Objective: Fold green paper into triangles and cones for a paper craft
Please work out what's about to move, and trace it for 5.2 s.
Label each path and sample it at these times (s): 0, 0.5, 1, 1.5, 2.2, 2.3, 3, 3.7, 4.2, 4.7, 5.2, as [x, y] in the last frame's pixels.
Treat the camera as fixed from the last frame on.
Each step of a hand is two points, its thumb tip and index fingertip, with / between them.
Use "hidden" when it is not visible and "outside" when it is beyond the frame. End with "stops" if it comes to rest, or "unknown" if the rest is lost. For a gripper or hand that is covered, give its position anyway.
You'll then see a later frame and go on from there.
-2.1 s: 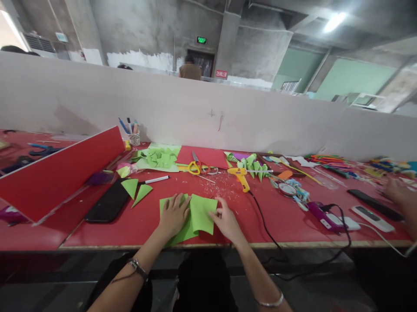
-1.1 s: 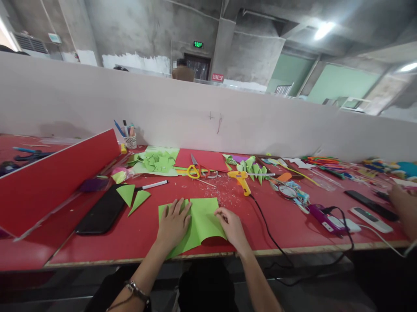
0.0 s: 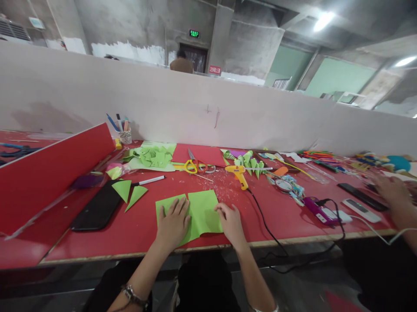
green paper sheet: [204, 212] [219, 215] [213, 213] [211, 216] [211, 214] [211, 214] [204, 213] stops
green paper sheet: [173, 220] [171, 220] [166, 214] stops
left hand: [187, 215]/[189, 202] [184, 214]/[186, 201] [186, 214]/[189, 198] [197, 222]/[202, 212] [199, 218]/[204, 209] [199, 217]/[204, 207] [202, 223]/[202, 199] [200, 231]/[202, 199] [200, 234]/[201, 199] [199, 235]/[201, 200] [199, 235]/[209, 216]
right hand: [220, 211]/[214, 211] [234, 215]/[229, 215] [231, 216]/[220, 210] [230, 225]/[217, 224] [225, 223]/[221, 225] [222, 221]/[220, 224] [205, 206]/[208, 206] stops

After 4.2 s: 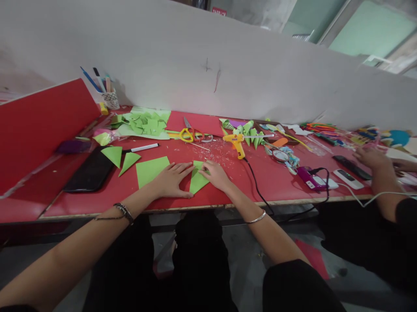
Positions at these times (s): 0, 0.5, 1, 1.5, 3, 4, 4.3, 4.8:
green paper sheet: [198, 179] [197, 178] [198, 178] [198, 179] [203, 174] [202, 178] [196, 189] [193, 188]
left hand: [193, 197]/[195, 167] [192, 198]/[195, 168] [192, 198]/[202, 182] [191, 198]/[201, 181] unknown
right hand: [199, 171]/[203, 173] [199, 171]/[203, 173] [199, 171]/[203, 173] [199, 171]/[201, 171] [216, 187]/[208, 183] [193, 209]/[199, 186] [200, 211]/[193, 197] [202, 209]/[196, 199]

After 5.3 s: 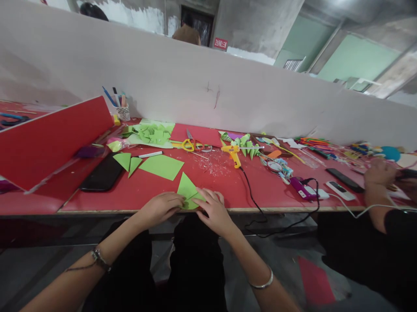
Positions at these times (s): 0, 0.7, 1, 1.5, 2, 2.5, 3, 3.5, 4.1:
left hand: [178, 209]/[183, 210] [174, 209]/[180, 206] [173, 205]/[178, 202] [177, 203]/[179, 202] [177, 197]/[174, 199] [166, 200]/[181, 193] [175, 215]/[184, 202] [164, 212]/[176, 201] [176, 200]/[179, 200]
right hand: [197, 213]/[191, 202] [197, 208]/[189, 206] [195, 207]/[190, 204] [190, 204]/[189, 202] [189, 197]/[192, 197] [190, 197]/[193, 199] [191, 197]/[193, 187] [205, 198]/[202, 188] [188, 199]/[184, 199]

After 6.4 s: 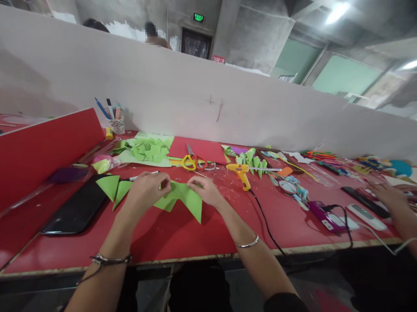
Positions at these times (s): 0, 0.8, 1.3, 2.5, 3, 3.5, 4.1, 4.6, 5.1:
green paper sheet: [186, 197] [183, 196] [183, 187] [177, 192] [175, 187] [176, 181] [177, 199] [175, 207] [166, 198]
left hand: [165, 182]/[165, 185] [183, 188]/[181, 192] [161, 183]/[159, 186] [172, 188]/[170, 189] [163, 184]/[163, 181] [165, 185]/[171, 185] [179, 186]/[178, 184] [182, 191]/[179, 200] [167, 187]/[165, 192]
right hand: [188, 185]/[188, 188] [187, 186]/[188, 192] [197, 174]/[196, 180] [190, 186]/[188, 185] [196, 182]/[190, 184] [200, 176]/[196, 179] [189, 189]/[185, 192] [188, 195]/[184, 198] [191, 184]/[187, 184]

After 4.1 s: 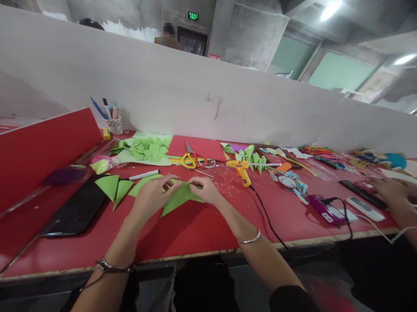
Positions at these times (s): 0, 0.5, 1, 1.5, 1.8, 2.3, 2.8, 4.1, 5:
green paper sheet: [179, 197] [177, 205] [167, 196] [177, 185] [182, 184] [178, 185] [186, 201] [179, 199] [178, 190]
left hand: [180, 183]/[178, 182] [183, 188]/[181, 198] [167, 184]/[166, 190] [174, 190]/[170, 194] [180, 191]/[180, 194] [166, 185]/[169, 178] [180, 179]/[178, 188] [175, 177]/[168, 190] [173, 183]/[165, 190]
right hand: [190, 186]/[186, 189] [189, 192]/[186, 196] [192, 181]/[188, 181] [184, 188]/[184, 177] [183, 188]/[187, 182] [187, 181]/[188, 187] [189, 181]/[190, 187] [186, 184]/[191, 192] [188, 180]/[187, 187]

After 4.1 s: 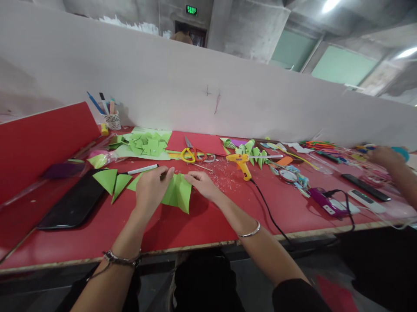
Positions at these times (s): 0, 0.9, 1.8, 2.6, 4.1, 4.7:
green paper sheet: [177, 192] [177, 183] [167, 167] [160, 164] [152, 158] [153, 160]
small green paper strip: hidden [190, 181] [190, 163] [189, 163] [161, 143] hidden
yellow-handled scissors: [188, 153] [188, 153] [188, 153] [188, 153] [188, 153] [186, 145]
left hand: [173, 169]/[166, 183] [171, 175]/[163, 183] [161, 163]/[158, 157] [176, 170]/[174, 184] [170, 167]/[164, 185] [170, 167]/[164, 185]
right hand: [184, 176]/[190, 185] [187, 173]/[186, 180] [196, 165]/[196, 173] [195, 165]/[196, 175] [165, 146]/[166, 142] [191, 153]/[193, 152]

